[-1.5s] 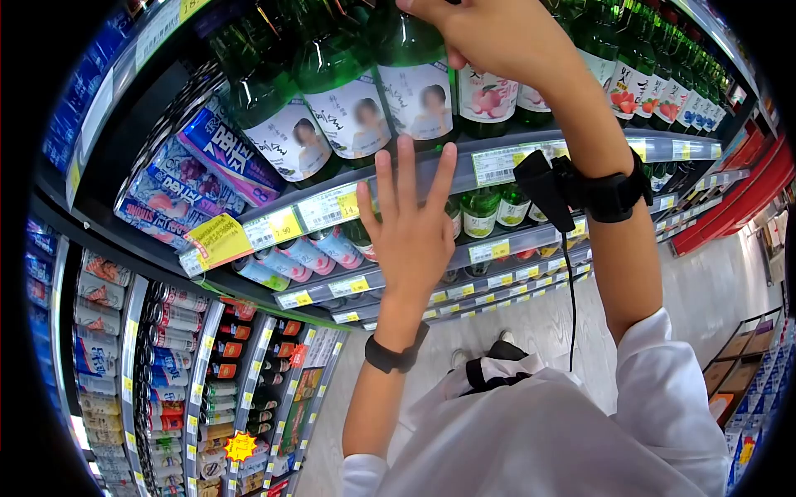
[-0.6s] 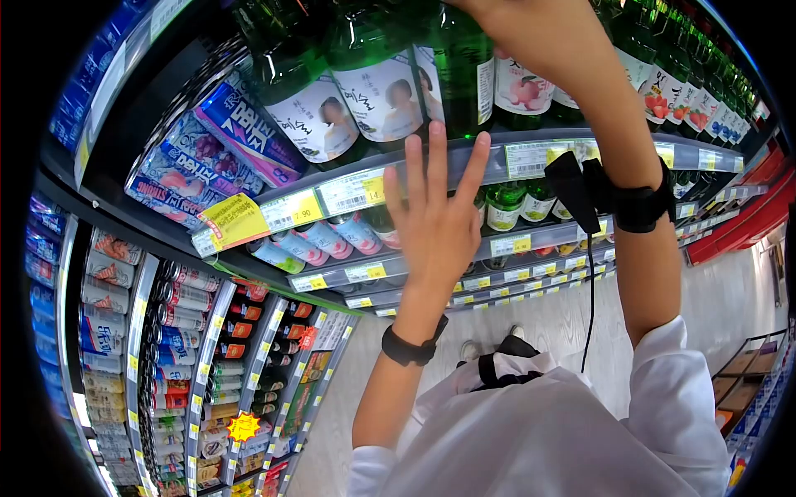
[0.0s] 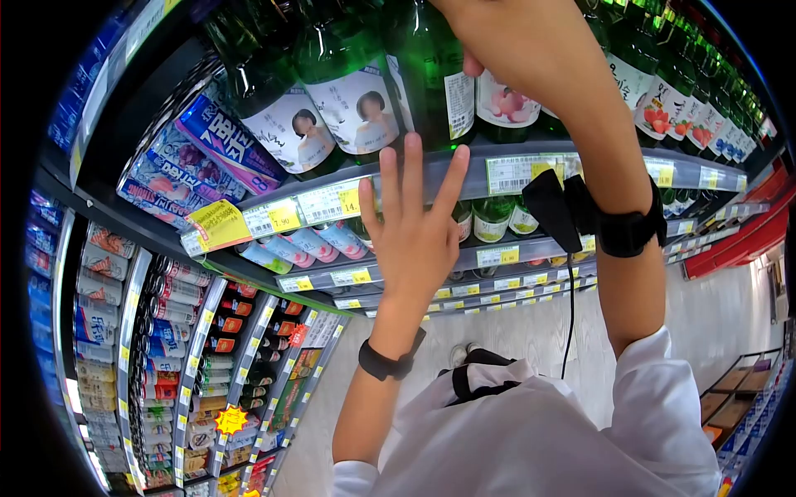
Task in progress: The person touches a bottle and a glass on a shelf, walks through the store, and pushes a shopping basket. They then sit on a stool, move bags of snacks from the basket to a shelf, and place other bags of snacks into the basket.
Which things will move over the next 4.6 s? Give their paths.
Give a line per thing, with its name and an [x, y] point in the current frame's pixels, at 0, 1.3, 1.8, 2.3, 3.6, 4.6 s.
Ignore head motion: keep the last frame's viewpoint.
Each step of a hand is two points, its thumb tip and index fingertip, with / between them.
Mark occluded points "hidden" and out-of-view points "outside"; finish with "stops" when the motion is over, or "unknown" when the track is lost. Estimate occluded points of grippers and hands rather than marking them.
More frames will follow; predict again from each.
green soju bottle with white label: [432, 77] [438, 69] [408, 52] [418, 48] [419, 62] [411, 57]

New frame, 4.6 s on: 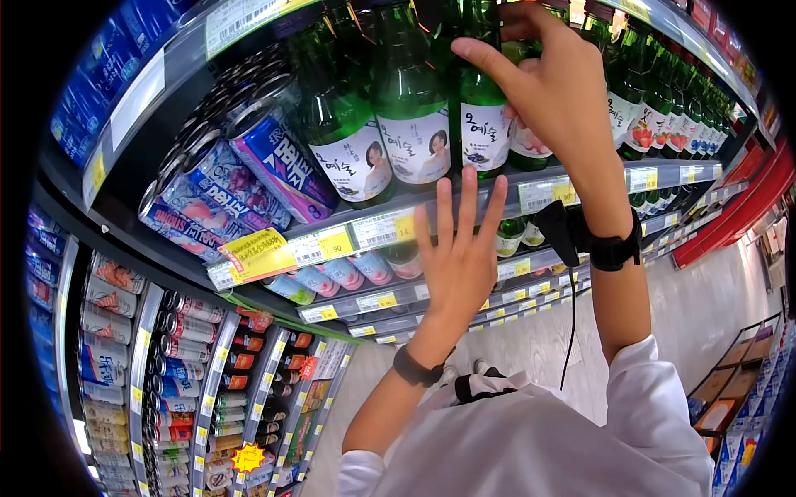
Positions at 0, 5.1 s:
left hand: [480, 236]/[499, 181] [788, 271]/[787, 271]

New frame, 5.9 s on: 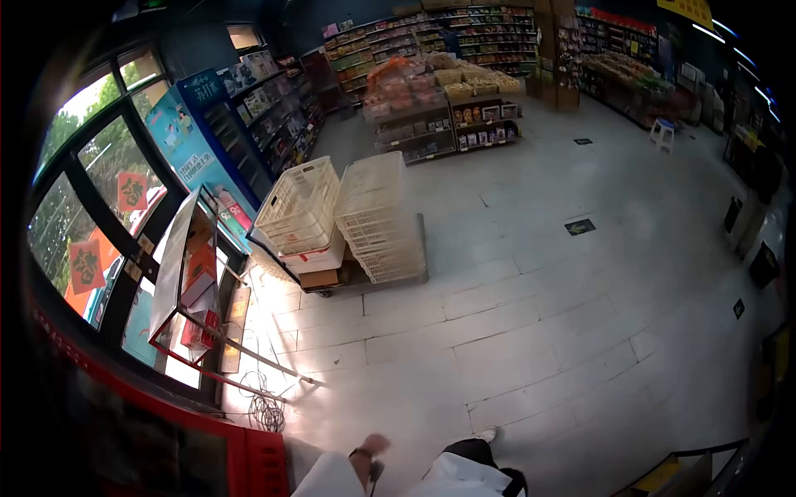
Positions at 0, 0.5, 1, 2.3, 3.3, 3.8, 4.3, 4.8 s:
black wheeled shopping basket of snacks: hidden [767, 268] [767, 268] [767, 268] [767, 268] [767, 268] [767, 268] [778, 249]

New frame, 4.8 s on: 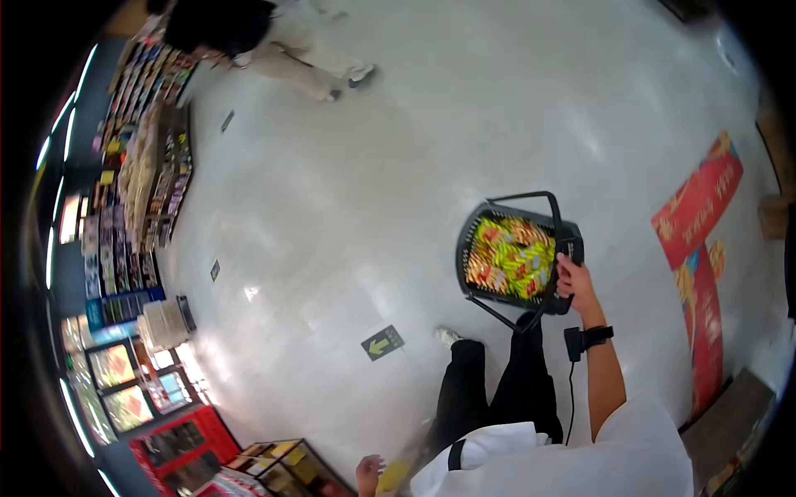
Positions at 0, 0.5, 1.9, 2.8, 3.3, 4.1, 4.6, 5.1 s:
black wheeled shopping basket of snacks: [512, 258] [472, 289] [307, 310] [234, 293] [205, 286] [184, 280] [172, 278] [164, 277]
left hand: [377, 457]/[378, 454] [346, 435]/[349, 433] [366, 370]/[360, 367] [244, 347]/[246, 346] [193, 308]/[192, 306] [176, 294]/[177, 290] [167, 288]/[167, 287] [158, 288]/[159, 288]
right hand: [560, 253]/[563, 269] [368, 339]/[381, 340] [371, 354]/[371, 345] [238, 307]/[240, 302] [196, 300]/[199, 298] [178, 277]/[179, 277] [166, 282]/[168, 282] [158, 285]/[160, 285]

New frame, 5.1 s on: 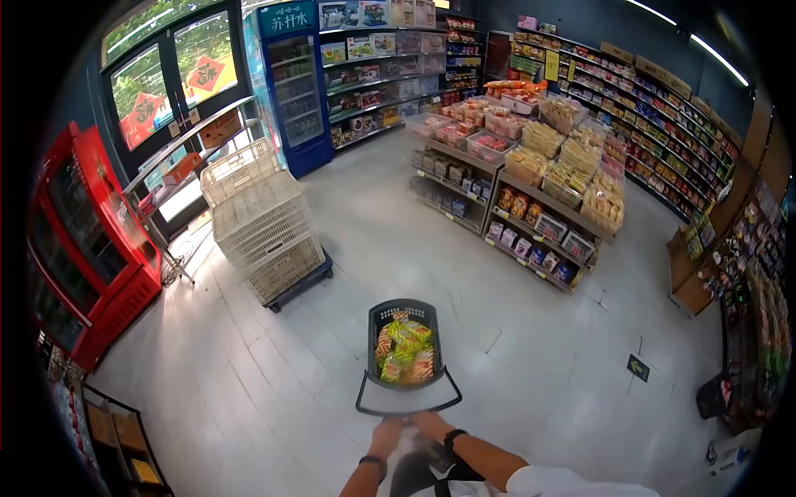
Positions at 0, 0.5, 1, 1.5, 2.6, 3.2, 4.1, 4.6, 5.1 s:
black wheeled shopping basket of snacks: [404, 344] [398, 246] [388, 192] [375, 158] [371, 128] [374, 120] [394, 104] [411, 100] [438, 100]
left hand: [401, 424]/[401, 422] [398, 307]/[399, 307] [392, 239]/[391, 239] [384, 183]/[384, 183] [367, 145]/[367, 147] [342, 132]/[344, 133] [368, 108]/[369, 110] [385, 103]/[386, 104] [412, 101]/[413, 102]
right hand: [413, 423]/[409, 421] [407, 307]/[403, 305] [399, 225]/[395, 226] [390, 176]/[387, 176] [373, 140]/[372, 141] [349, 131]/[351, 132] [372, 110]/[372, 111] [388, 106]/[390, 107] [414, 101]/[416, 104]

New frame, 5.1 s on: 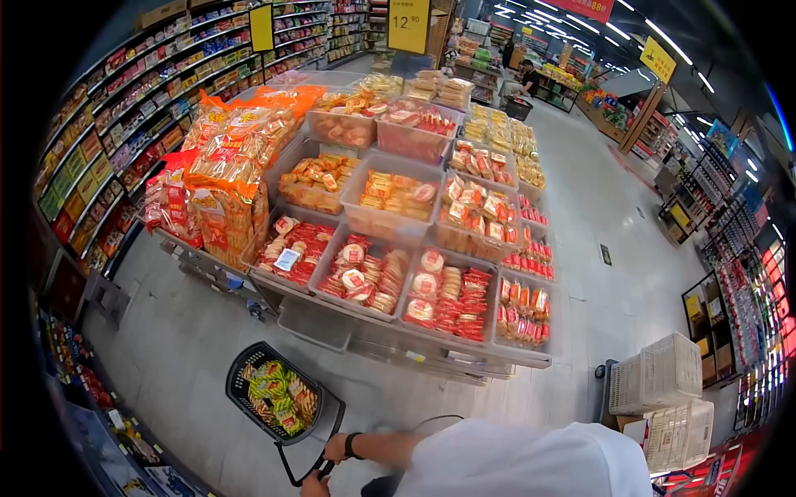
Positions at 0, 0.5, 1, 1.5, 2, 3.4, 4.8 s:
black wheeled shopping basket of snacks: [275, 393] [191, 349] [153, 319] [133, 295] [111, 308] [74, 306] [89, 324]
left hand: [330, 475]/[322, 473] [249, 408]/[247, 407] [167, 366]/[166, 367] [134, 326]/[136, 328] [113, 337]/[114, 337] [83, 311]/[85, 315] [81, 322]/[83, 327]
right hand: [340, 463]/[339, 456] [257, 399]/[260, 395] [185, 358]/[186, 359] [155, 324]/[157, 325] [127, 336]/[129, 335] [90, 305]/[91, 307] [70, 255]/[70, 257]

